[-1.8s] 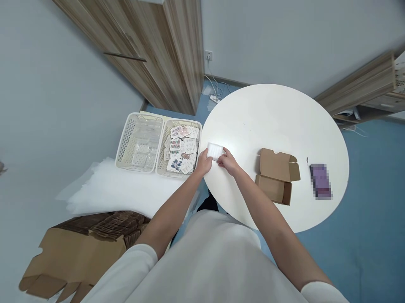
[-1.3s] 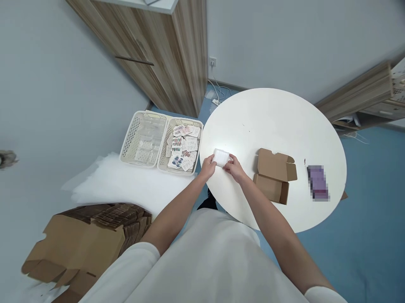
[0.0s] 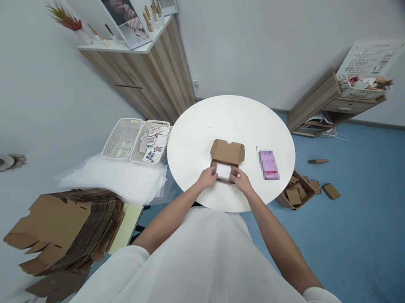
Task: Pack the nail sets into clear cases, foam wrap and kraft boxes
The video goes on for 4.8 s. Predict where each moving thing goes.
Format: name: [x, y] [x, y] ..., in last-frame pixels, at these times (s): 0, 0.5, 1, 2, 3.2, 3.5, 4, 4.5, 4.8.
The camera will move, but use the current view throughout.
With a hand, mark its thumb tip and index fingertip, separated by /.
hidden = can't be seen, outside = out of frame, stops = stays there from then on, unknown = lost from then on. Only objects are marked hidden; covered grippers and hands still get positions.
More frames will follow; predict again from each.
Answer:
white foam-wrapped case: [223, 172] [221, 172] [215, 179] [214, 179] hidden hidden hidden hidden hidden
kraft mailer box: [226, 162] [225, 164] [218, 171] [218, 169] [214, 181] [214, 181] [213, 181] [214, 179] [214, 177]
left hand: [216, 175]/[218, 173] [211, 172]/[213, 170] [203, 178]/[205, 177] [198, 151]/[206, 158] [203, 179]/[203, 171] [202, 183]/[201, 175] [196, 189]/[203, 179] [203, 179]/[204, 175] [203, 175]/[204, 169]
right hand: [233, 177]/[233, 169] [235, 175]/[236, 173] [228, 182]/[229, 179] [243, 157]/[232, 161] [229, 179]/[225, 180] [225, 184]/[226, 180] [223, 196]/[226, 185] [227, 181]/[226, 179] [228, 177]/[228, 174]

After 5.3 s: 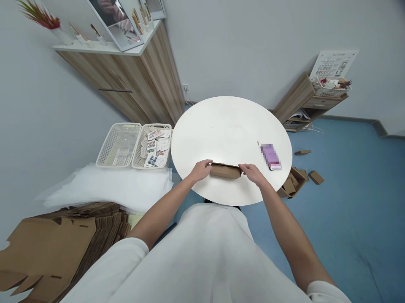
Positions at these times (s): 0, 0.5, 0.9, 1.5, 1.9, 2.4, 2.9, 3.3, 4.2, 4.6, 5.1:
kraft mailer box: [225, 171] [225, 171] [225, 172] [232, 180] [240, 180] [300, 192] hidden hidden hidden hidden hidden
left hand: [211, 167]/[214, 163] [212, 168]/[211, 163] [212, 173]/[213, 166] [221, 181]/[218, 174] [231, 176]/[228, 172] [293, 179]/[285, 179] [313, 179]/[307, 173] [261, 173]/[257, 171] [209, 177]/[207, 175] [187, 191]/[182, 188] [155, 176]/[152, 172]
right hand: [240, 165]/[238, 170] [240, 170]/[239, 167] [239, 176]/[239, 170] [246, 184]/[249, 179] [254, 179]/[253, 177] [319, 191]/[313, 193] [337, 193]/[334, 190] [283, 172]/[281, 165] [229, 174]/[228, 165] [204, 177]/[201, 170] [177, 170]/[176, 167]

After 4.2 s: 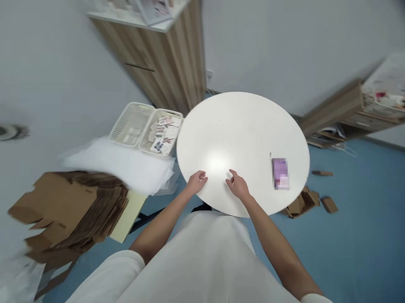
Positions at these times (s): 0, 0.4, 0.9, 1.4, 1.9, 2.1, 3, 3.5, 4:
card of dark blue nails: [158, 146] [158, 146] [158, 146] [158, 146] [161, 146] [162, 145] [193, 158] [223, 178] [225, 186]
left hand: [206, 178]/[205, 175] [181, 187]/[178, 182] [154, 164]/[152, 159] [155, 150]/[156, 147] [159, 149]/[158, 146] [159, 148]/[158, 145] [189, 158]/[190, 159] [216, 178]/[215, 178] [222, 178]/[224, 178]
right hand: [228, 180]/[229, 170] [201, 177]/[200, 169] [176, 164]/[176, 160] [161, 148]/[160, 144] [163, 149]/[162, 145] [162, 147]/[162, 144] [195, 160]/[200, 156] [228, 182]/[229, 179] [233, 181]/[231, 180]

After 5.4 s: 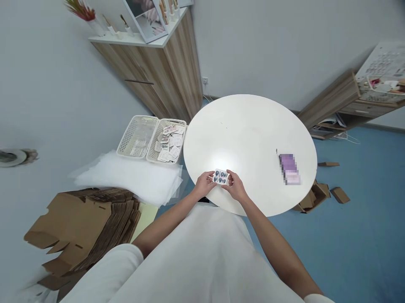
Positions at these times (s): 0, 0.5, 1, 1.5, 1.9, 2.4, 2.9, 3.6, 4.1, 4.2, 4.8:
card of dark blue nails: [220, 177] [197, 165] [195, 161] [194, 156] stops
left hand: [216, 183]/[215, 172] [194, 171]/[194, 163] [193, 169]/[191, 159] unknown
right hand: [223, 186]/[226, 171] [199, 171]/[202, 159] [198, 169]/[203, 159] [197, 164]/[202, 153] [203, 165]/[204, 158] [210, 175]/[210, 173] [173, 164]/[175, 162] [147, 149]/[144, 149] [151, 153]/[148, 150] [151, 154]/[149, 151] [149, 150]/[146, 148]

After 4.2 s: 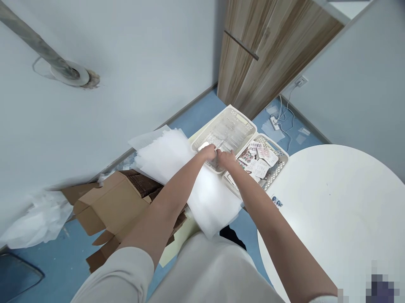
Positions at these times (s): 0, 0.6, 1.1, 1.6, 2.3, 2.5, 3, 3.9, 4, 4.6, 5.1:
clear hinged plastic case: [216, 153] [216, 151] [246, 174] [319, 281] outside outside outside outside outside [320, 286] [312, 268]
left hand: [215, 156]/[215, 148] [213, 155]/[215, 149] [240, 172]/[238, 161] [326, 276]/[315, 245] outside outside outside/[342, 300] outside/[337, 296] outside/[336, 295] [300, 297]/[312, 275] [295, 275]/[301, 260]
right hand: [222, 164]/[218, 154] [222, 158]/[219, 151] [254, 183]/[256, 174] outside/[327, 276] outside outside outside outside outside outside/[321, 287] [312, 288]/[312, 272]

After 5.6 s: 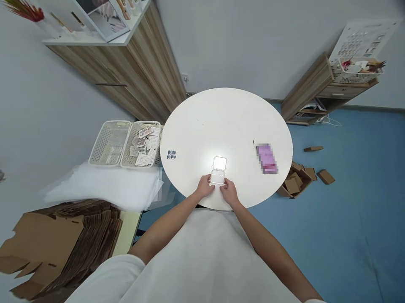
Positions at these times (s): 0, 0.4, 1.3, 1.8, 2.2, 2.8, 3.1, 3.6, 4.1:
card of dark blue nails: [171, 155] [171, 155] [171, 155] [173, 155] [177, 159] [217, 174] stops
left hand: [213, 187]/[212, 176] [214, 183]/[211, 172] [170, 162]/[170, 152] [169, 161]/[172, 151] [175, 166]/[175, 153] [211, 181]/[214, 167] [213, 179]/[216, 166] [214, 178]/[215, 164] [212, 177]/[214, 174]
right hand: [222, 187]/[222, 179] [223, 182]/[224, 174] [179, 162]/[182, 153] [178, 161]/[179, 152] [182, 166]/[183, 152] [220, 181]/[222, 168] [223, 179]/[224, 166] [223, 179]/[224, 165] [225, 180]/[224, 169]

